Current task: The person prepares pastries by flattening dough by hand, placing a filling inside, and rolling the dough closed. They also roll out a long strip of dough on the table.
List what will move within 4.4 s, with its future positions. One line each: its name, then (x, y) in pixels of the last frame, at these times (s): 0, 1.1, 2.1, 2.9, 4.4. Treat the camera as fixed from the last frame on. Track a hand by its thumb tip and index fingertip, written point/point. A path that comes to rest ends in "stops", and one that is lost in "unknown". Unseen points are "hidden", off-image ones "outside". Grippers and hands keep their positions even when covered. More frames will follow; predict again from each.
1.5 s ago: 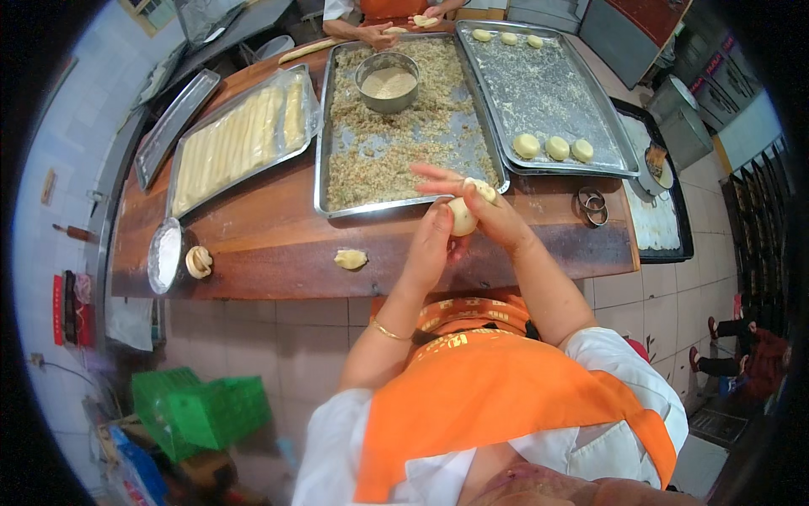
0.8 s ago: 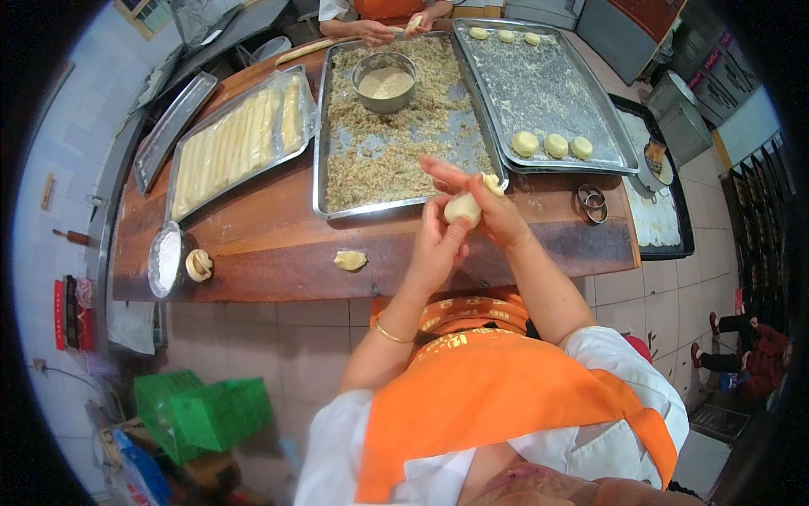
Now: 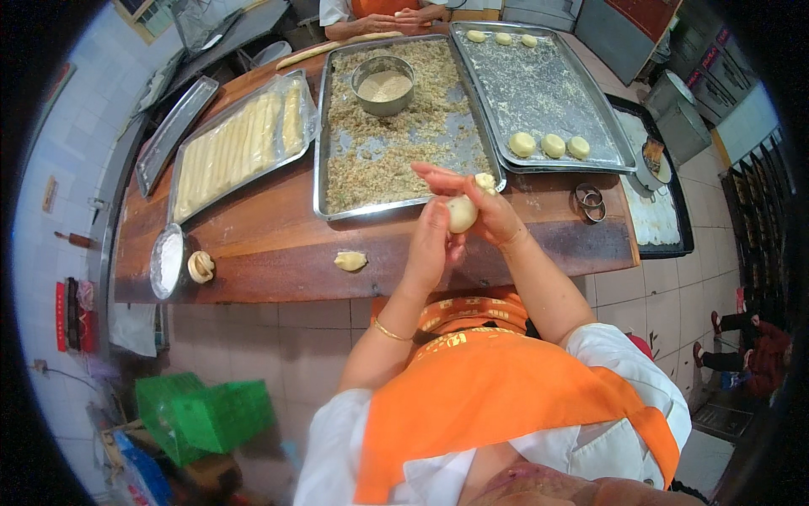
round filled dough ball: (461, 214) (439, 220) (428, 228) (429, 251) (430, 268)
small dough scrap: (485, 183) (462, 196) (451, 214) hidden (452, 253)
left hand: (443, 203)/(456, 203) (418, 202)/(441, 203) (411, 209)/(433, 215) (441, 257)/(437, 237) (431, 234)/(427, 213)
right hand: (471, 163)/(430, 196) (436, 201)/(443, 203) (443, 223)/(444, 214) (444, 247)/(431, 241) (489, 234)/(484, 223)

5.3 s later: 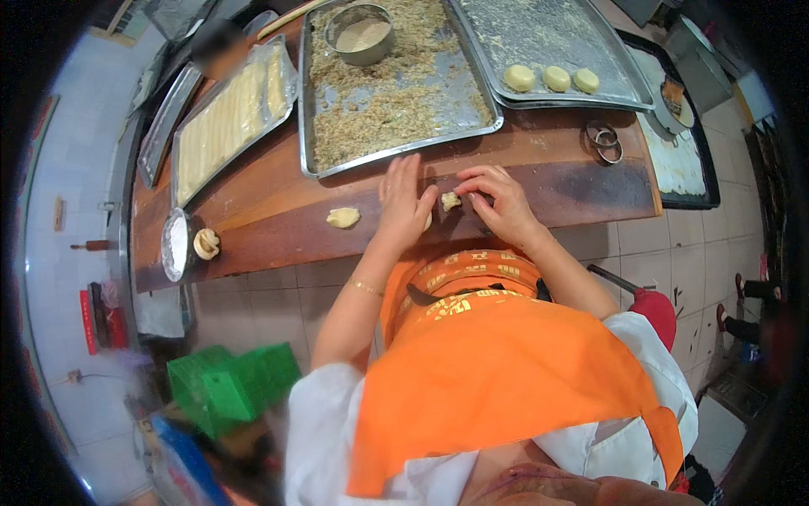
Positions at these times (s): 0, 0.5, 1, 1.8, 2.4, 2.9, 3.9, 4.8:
round filled dough ball: (426, 220) (422, 196) (611, 86) stops
pale dough piece for a pastry: (343, 218) (343, 218) (343, 218) (343, 218) (355, 218) (368, 234) (394, 233) (378, 221)
left hand: (436, 193)/(419, 158) (393, 183)/(423, 174) (408, 183)/(430, 177) (369, 209)/(361, 196) (352, 226)/(349, 210) (363, 221)/(365, 214) (424, 190)/(421, 161) (412, 216)/(400, 186)
right hand: (473, 194)/(465, 189) (440, 215)/(429, 176) (598, 93)/(610, 72) (584, 77)/(584, 72) (456, 207)/(443, 196) (379, 229)/(372, 221) (435, 173)/(427, 166) (434, 163)/(430, 158)

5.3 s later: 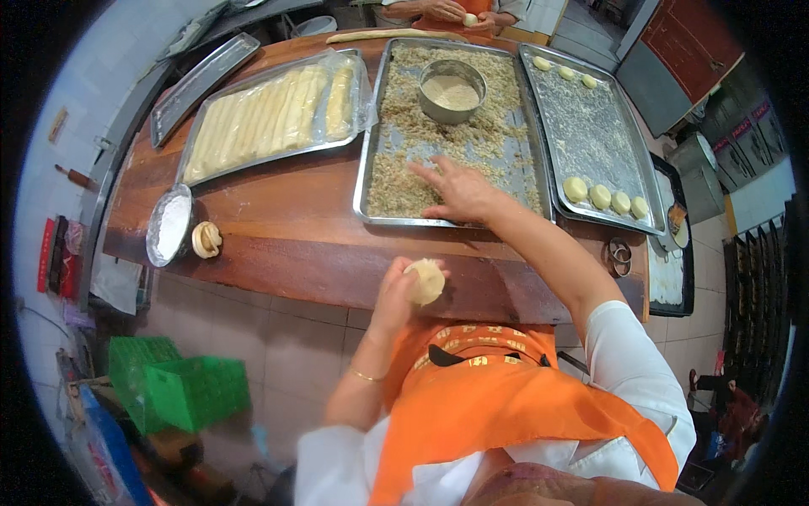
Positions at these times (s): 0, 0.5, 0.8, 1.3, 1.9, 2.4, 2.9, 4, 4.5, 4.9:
pale dough piece for a pastry: (425, 281) (429, 278) (425, 284) (437, 275) (443, 274) (450, 245) (470, 181) (489, 172) (488, 184) (477, 195)
handful of crumbly filling: hidden (410, 175) (443, 160) (480, 161) (491, 169) (503, 173) (475, 184) (488, 183) (480, 192) (474, 198)
left hand: (419, 272)/(424, 266) (415, 265)/(427, 263) (414, 271)/(426, 264) (434, 262)/(442, 249) (437, 257)/(447, 247) (439, 222)/(448, 217) (457, 169)/(467, 168) (461, 155)/(485, 154) (468, 164)/(483, 170) (459, 171)/(472, 169)
right hand: (428, 205)/(418, 164) (414, 192)/(408, 173) (434, 157)/(437, 156) (473, 147)/(471, 161) (492, 147)/(482, 160) (513, 143)/(501, 163) (483, 188)/(483, 153) (490, 186)/(492, 169) (481, 191)/(486, 153) (492, 181)/(499, 146)

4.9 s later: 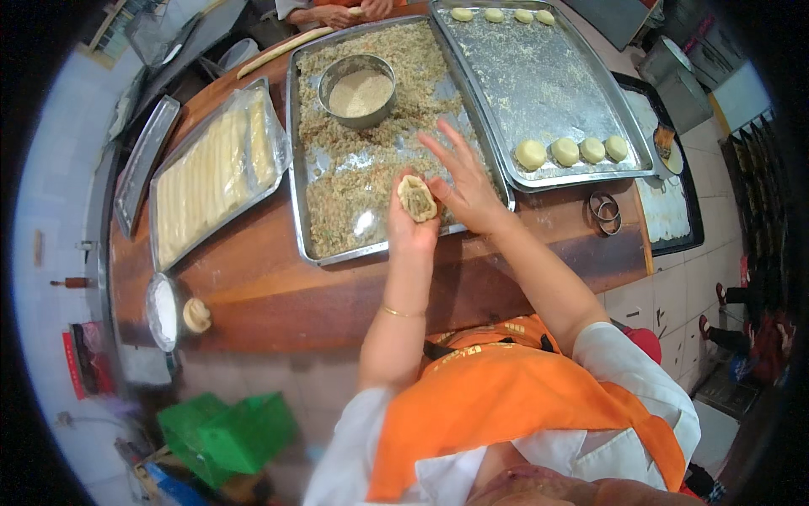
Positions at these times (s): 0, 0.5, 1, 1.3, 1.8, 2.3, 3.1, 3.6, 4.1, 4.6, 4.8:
pale dough piece for a pastry: (416, 199) (427, 209) (414, 227) (431, 248) (448, 261) (450, 268) (454, 280) (478, 266) (460, 275) stops
left hand: (392, 176)/(406, 169) (388, 192)/(414, 185) (394, 215)/(406, 203) (421, 223)/(424, 212) (423, 242)/(444, 213) (414, 255)/(435, 223) (426, 268)/(447, 247) (453, 261)/(465, 237) (443, 262)/(459, 239) (432, 254)/(456, 236) (435, 260)/(457, 241)
right hand: (422, 184)/(418, 141) (424, 208)/(413, 167) (417, 240)/(396, 191) (428, 268)/(407, 218) (418, 276)/(411, 245) (408, 300)/(393, 248) (429, 302)/(408, 265) (457, 279)/(427, 262) (463, 257)/(424, 253) (456, 259)/(421, 254) (453, 264)/(418, 259)

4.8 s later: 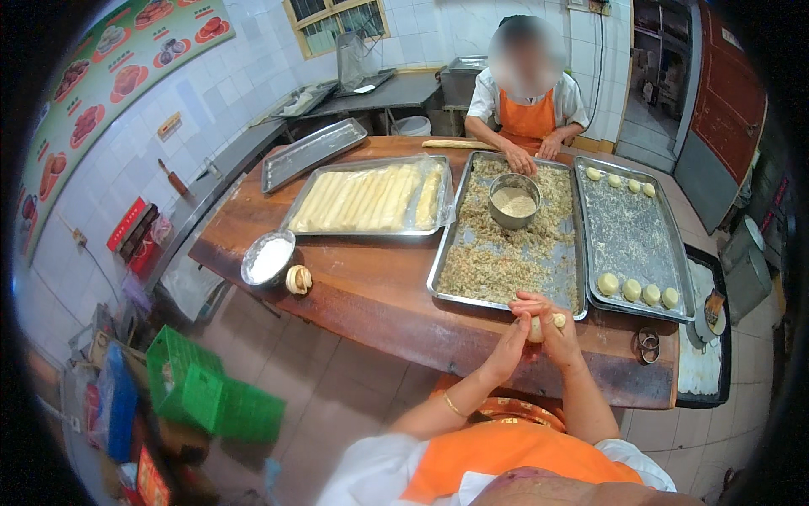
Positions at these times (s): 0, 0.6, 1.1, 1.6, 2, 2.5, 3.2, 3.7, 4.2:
pale dough piece for a pastry: (536, 329) (545, 326) (536, 330) (536, 330) (525, 326) (515, 326) (508, 325) (506, 327) (506, 336)
small dough scrap: hidden (574, 315) (565, 315) (567, 315) (551, 317) (538, 318) (534, 321) hidden hidden
left hand: (528, 315)/(542, 316) (540, 324)/(545, 321) (526, 321)/(537, 329) (529, 323)/(541, 318) (525, 316)/(536, 320) (499, 311)/(516, 313) (493, 313)/(514, 317) (488, 311)/(513, 318) (495, 312)/(509, 329)
right hand: (544, 309)/(518, 308) (568, 299)/(529, 296) (557, 303)/(514, 305) (557, 301)/(517, 307) (534, 303)/(527, 308) (530, 322)/(531, 318) (527, 325)/(528, 320) (524, 328)/(525, 325) (521, 338)/(522, 332)

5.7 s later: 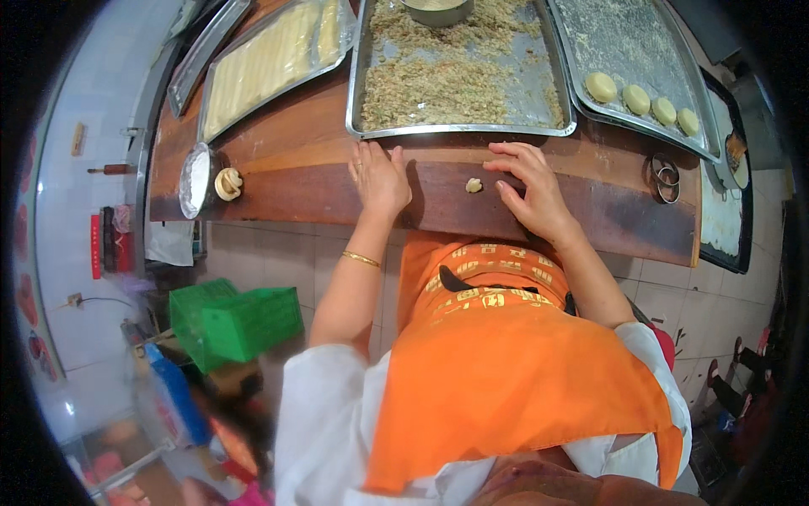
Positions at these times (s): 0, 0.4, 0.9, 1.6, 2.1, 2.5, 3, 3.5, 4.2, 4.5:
pale dough piece for a pastry: hidden (403, 198) (397, 185) (465, 177) (601, 50) (586, 52) stops
left hand: (397, 149)/(372, 142) (399, 155)/(374, 147) (406, 174)/(375, 155) (421, 150)/(463, 145) (442, 159)/(468, 152) (406, 176)/(427, 168) (375, 117)/(369, 109) (323, 45)/(324, 47) (342, 59)/(327, 62) (339, 54)/(334, 59)
right hand: (504, 184)/(494, 167) (512, 180)/(504, 166) (517, 188)/(509, 178) (474, 198)/(457, 156) (590, 62)/(599, 38) (610, 60)/(613, 59) (593, 202)/(597, 199) (595, 218)/(597, 213) stops

